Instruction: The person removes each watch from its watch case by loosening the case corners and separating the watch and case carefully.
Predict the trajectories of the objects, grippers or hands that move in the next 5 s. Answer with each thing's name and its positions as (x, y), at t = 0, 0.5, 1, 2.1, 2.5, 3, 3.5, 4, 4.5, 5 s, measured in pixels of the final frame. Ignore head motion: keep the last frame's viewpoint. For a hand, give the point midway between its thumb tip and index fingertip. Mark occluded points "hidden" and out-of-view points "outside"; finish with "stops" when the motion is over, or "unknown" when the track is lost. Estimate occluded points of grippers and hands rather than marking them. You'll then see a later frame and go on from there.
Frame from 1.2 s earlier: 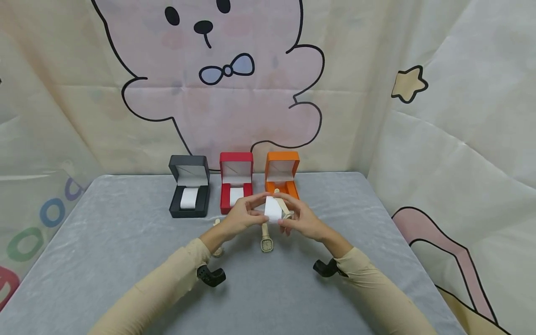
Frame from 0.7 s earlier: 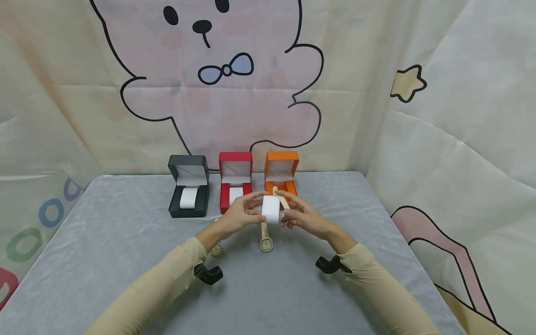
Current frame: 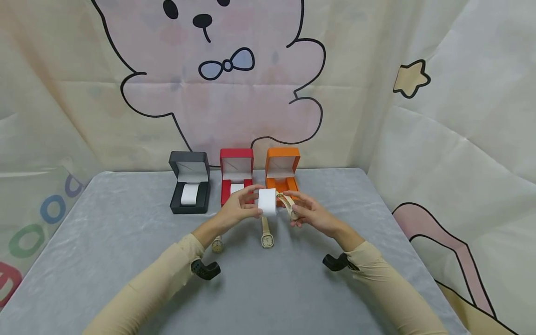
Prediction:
white watch cushion: (267, 203) (267, 202) (269, 202) (277, 193) (279, 191) (279, 187) (280, 185) stops
cream wristwatch: (290, 207) (299, 202) (303, 207) (309, 220) (312, 222) (313, 224) (317, 225) (321, 228) stops
left hand: (267, 199) (267, 198) (268, 198) (276, 192) (278, 189) (278, 184) (280, 182) stops
right hand: (291, 200) (302, 197) (306, 202) (311, 216) (314, 219) (316, 221) (319, 223) (324, 225) stops

